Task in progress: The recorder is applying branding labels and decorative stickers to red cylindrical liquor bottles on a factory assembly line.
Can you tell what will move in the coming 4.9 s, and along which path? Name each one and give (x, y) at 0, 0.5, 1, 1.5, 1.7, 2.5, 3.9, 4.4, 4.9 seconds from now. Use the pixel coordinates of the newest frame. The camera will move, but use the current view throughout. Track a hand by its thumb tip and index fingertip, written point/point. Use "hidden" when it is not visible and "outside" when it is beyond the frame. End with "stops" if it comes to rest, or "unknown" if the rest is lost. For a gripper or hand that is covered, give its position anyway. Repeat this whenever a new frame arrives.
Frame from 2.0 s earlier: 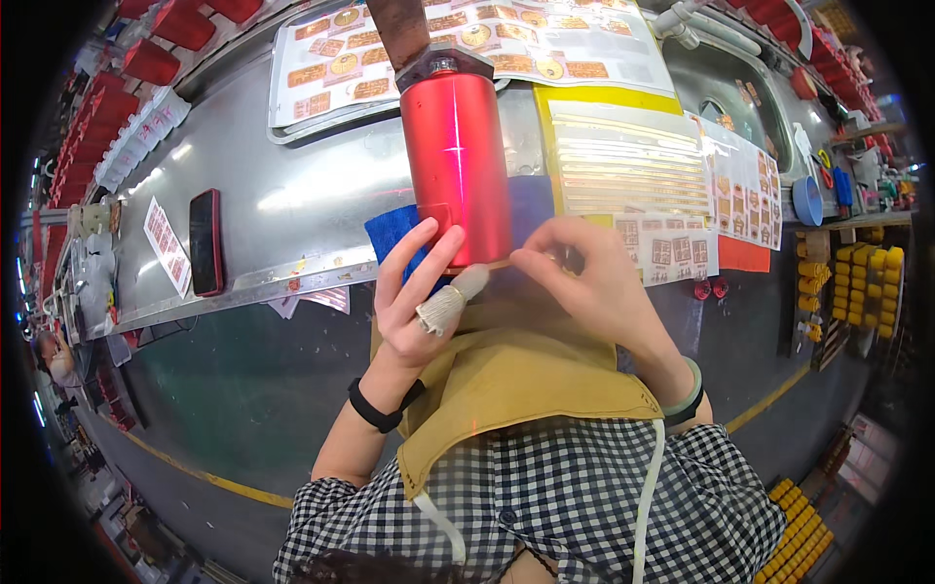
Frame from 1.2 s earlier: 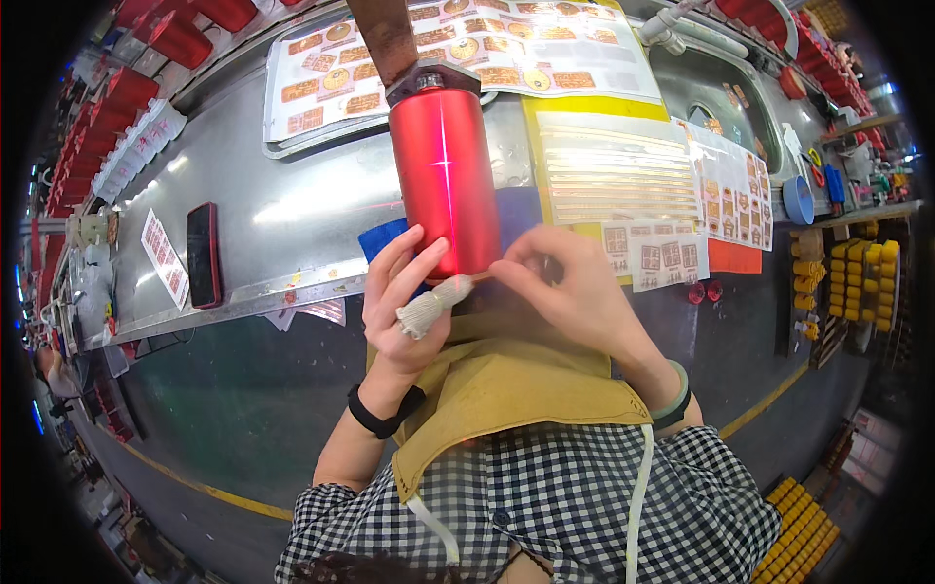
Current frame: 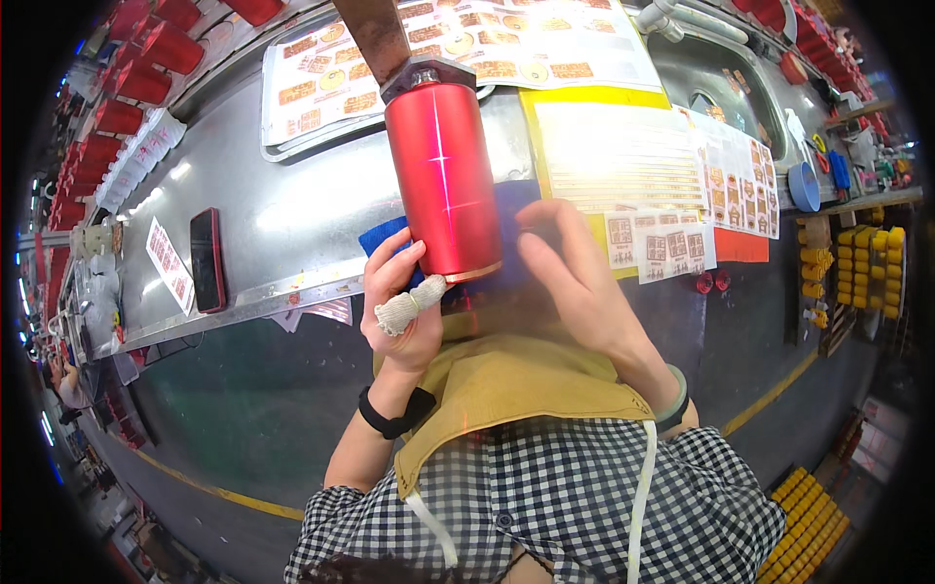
black scraper card: (541, 241) (540, 266) (535, 272) (534, 265) (536, 264) (537, 262) (542, 243) (582, 240) (579, 232)
left hand: (440, 271)/(417, 244) (449, 272)/(455, 263) (452, 272)/(447, 263) (449, 273)/(457, 271) (460, 275)/(461, 272) (448, 276)/(452, 278) (458, 276)/(472, 271) (468, 284)/(476, 275) (456, 279)/(479, 268)
right hand: (513, 246)/(522, 233) (515, 264)/(520, 251) (490, 276)/(510, 260) (498, 264)/(509, 255) (504, 261)/(512, 254) (509, 258)/(513, 249) (508, 236)/(512, 222) (547, 225)/(551, 219) (543, 218)/(547, 213)

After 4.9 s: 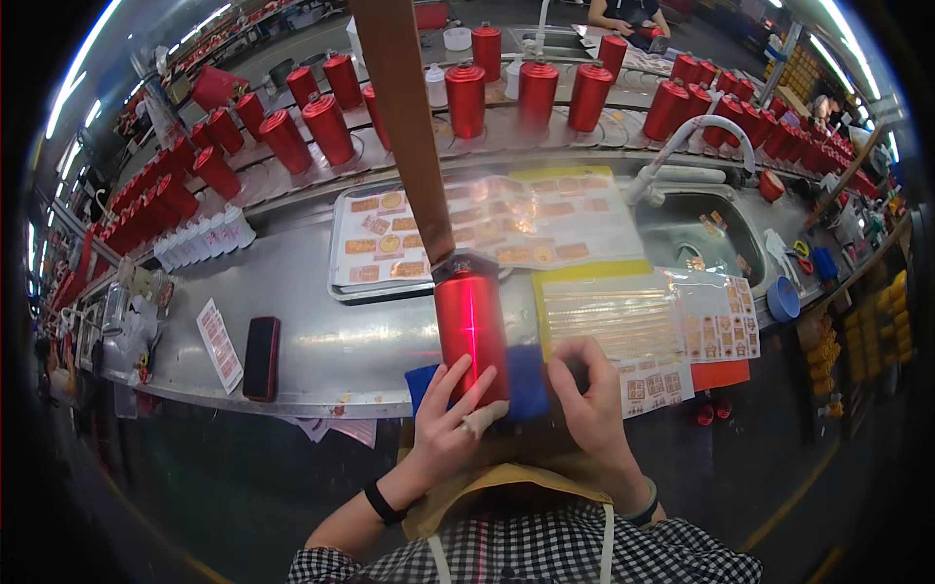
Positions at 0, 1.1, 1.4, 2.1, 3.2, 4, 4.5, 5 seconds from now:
black scraper card: (576, 374) (591, 374) (561, 360) hidden hidden hidden hidden hidden
gold medallion band decal: hidden hidden hidden (546, 255) (546, 255) (546, 255) (546, 255) (597, 250)
left hand: (482, 410)/(501, 402) (479, 405)/(487, 395) (504, 414)/(509, 396) (503, 412)/(439, 330) (502, 418)/(436, 339) stops
right hand: (550, 365)/(553, 362) (570, 364)/(572, 360) (555, 356)/(555, 342) (518, 394)/(501, 391) (612, 257)/(603, 247) (621, 242)/(611, 226) (634, 240)/(621, 225) (643, 252)/(640, 245)

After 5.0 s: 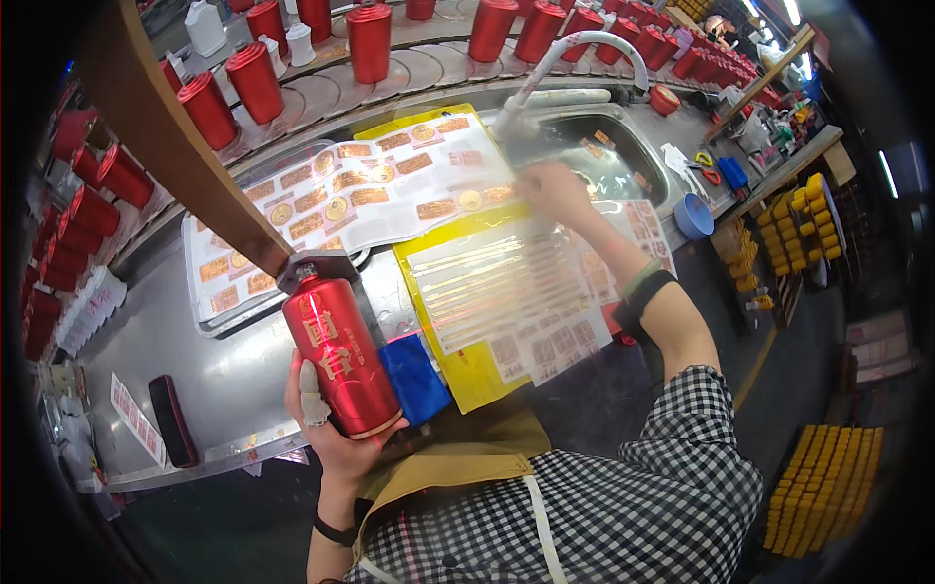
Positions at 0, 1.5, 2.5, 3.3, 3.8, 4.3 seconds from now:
black scraper card: hidden (434, 296) (479, 383) (437, 366) stops
gold medallion band decal: (467, 200) (348, 335) (357, 397) (365, 393) stops
left hand: (407, 418)/(305, 363) (368, 350)/(325, 283) (329, 402)/(319, 390) (332, 403)/(317, 384) stops
right hand: (523, 189)/(519, 181) (375, 313)/(355, 303) (413, 365)/(415, 367) (398, 373)/(401, 372) stops

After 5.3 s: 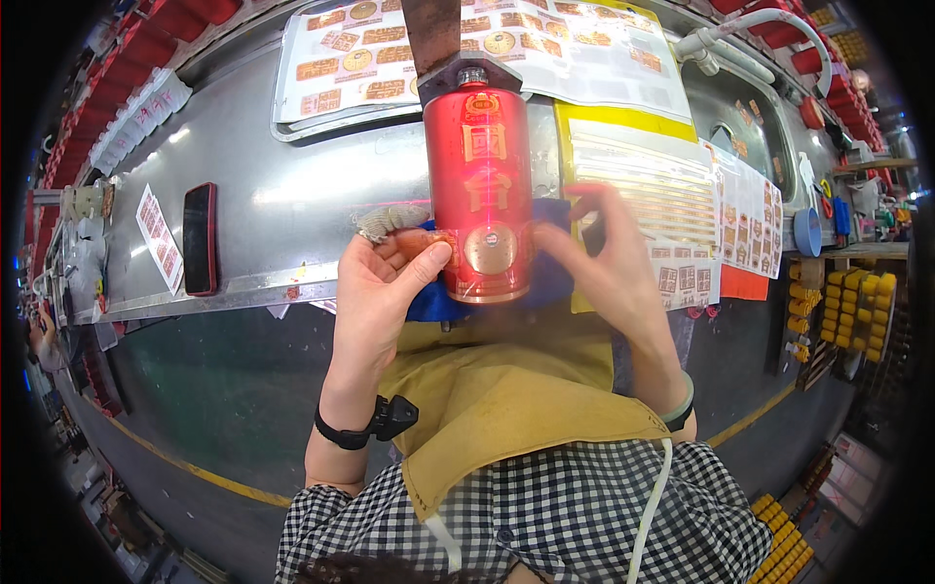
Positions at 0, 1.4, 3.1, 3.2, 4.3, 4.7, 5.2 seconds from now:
black scraper card: (590, 231) (564, 230) (551, 239) (552, 239) (541, 235) (599, 219) (565, 231)
gold medallion band decal: (489, 248) (460, 245) (454, 253) (455, 253) (462, 253) (456, 246) (470, 246)
left hand: (441, 246)/(422, 217) (481, 244)/(456, 168) (492, 257)/(443, 159) (492, 258)/(443, 157) (488, 247)/(446, 165) (473, 302)/(425, 168) (462, 260)/(417, 170)
right hand: (555, 226)/(571, 203) (523, 234)/(531, 201) (506, 249)/(525, 207) (507, 247)/(526, 206) (538, 235)/(541, 214) (592, 206)/(588, 182) (512, 236)/(529, 220)

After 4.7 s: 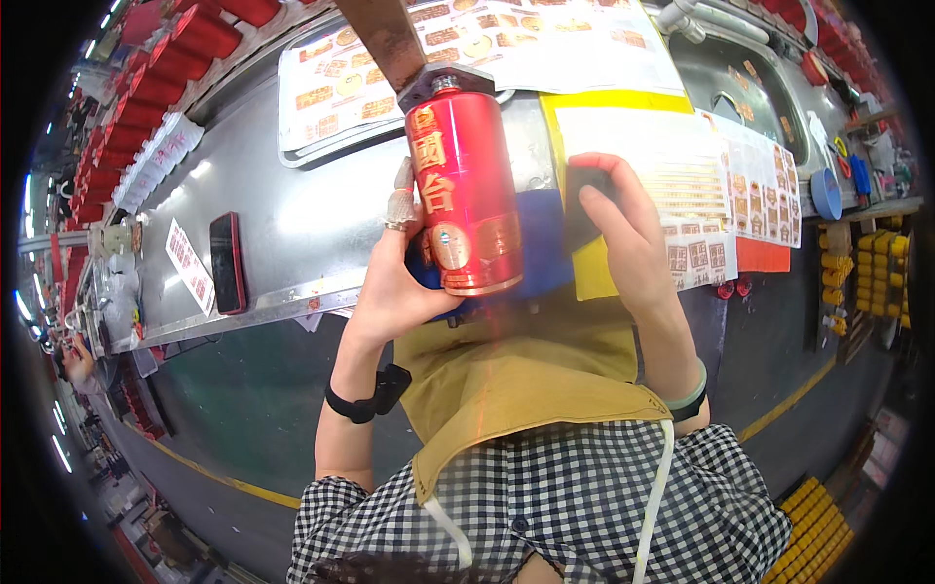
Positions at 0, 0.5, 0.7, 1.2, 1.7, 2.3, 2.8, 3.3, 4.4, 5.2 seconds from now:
black scraper card: (587, 201) (552, 216) (548, 218) stops
gold medallion band decal: (456, 244) (464, 241) (464, 244) (466, 244) (471, 243) stops
left hand: (478, 296)/(419, 175) (455, 255)/(410, 177) (426, 234)/(413, 181) (443, 245)/(417, 187) (445, 238)/(420, 184) (441, 238)/(420, 185) (435, 233)/(418, 182) (452, 236)/(424, 180) (438, 229)/(419, 182) (451, 227)/(423, 178)
right hand: (577, 189)/(572, 166) (500, 228)/(518, 211) (494, 237)/(511, 215) (497, 238)/(511, 216) unknown

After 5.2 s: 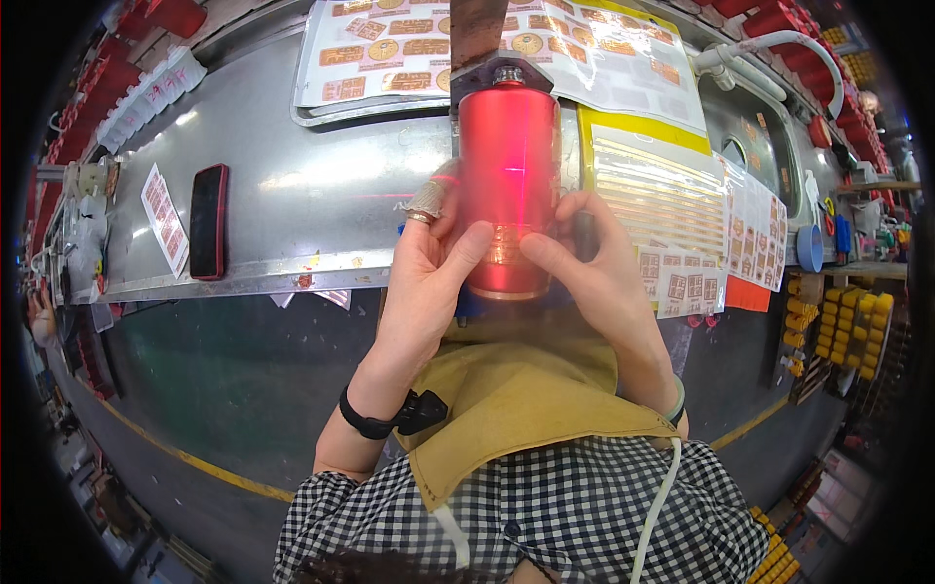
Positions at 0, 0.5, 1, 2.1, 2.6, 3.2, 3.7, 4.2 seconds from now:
black scraper card: (581, 235) (581, 235) (580, 224) (614, 207) (581, 241) (585, 243) (578, 249) (576, 251)
left hand: (486, 224)/(455, 166) (478, 221)/(459, 165) (495, 287)/(477, 226) (482, 277)/(452, 203) (504, 263)/(459, 176) (488, 264)/(458, 182) (489, 264)/(460, 184) (495, 262)/(465, 178)
right hand: (518, 240)/(551, 221) (519, 240)/(552, 221) (577, 237)/(562, 173) (626, 197)/(619, 166) (531, 258)/(556, 225) (545, 257)/(549, 235) (540, 261)/(544, 239) (538, 264)/(543, 243)

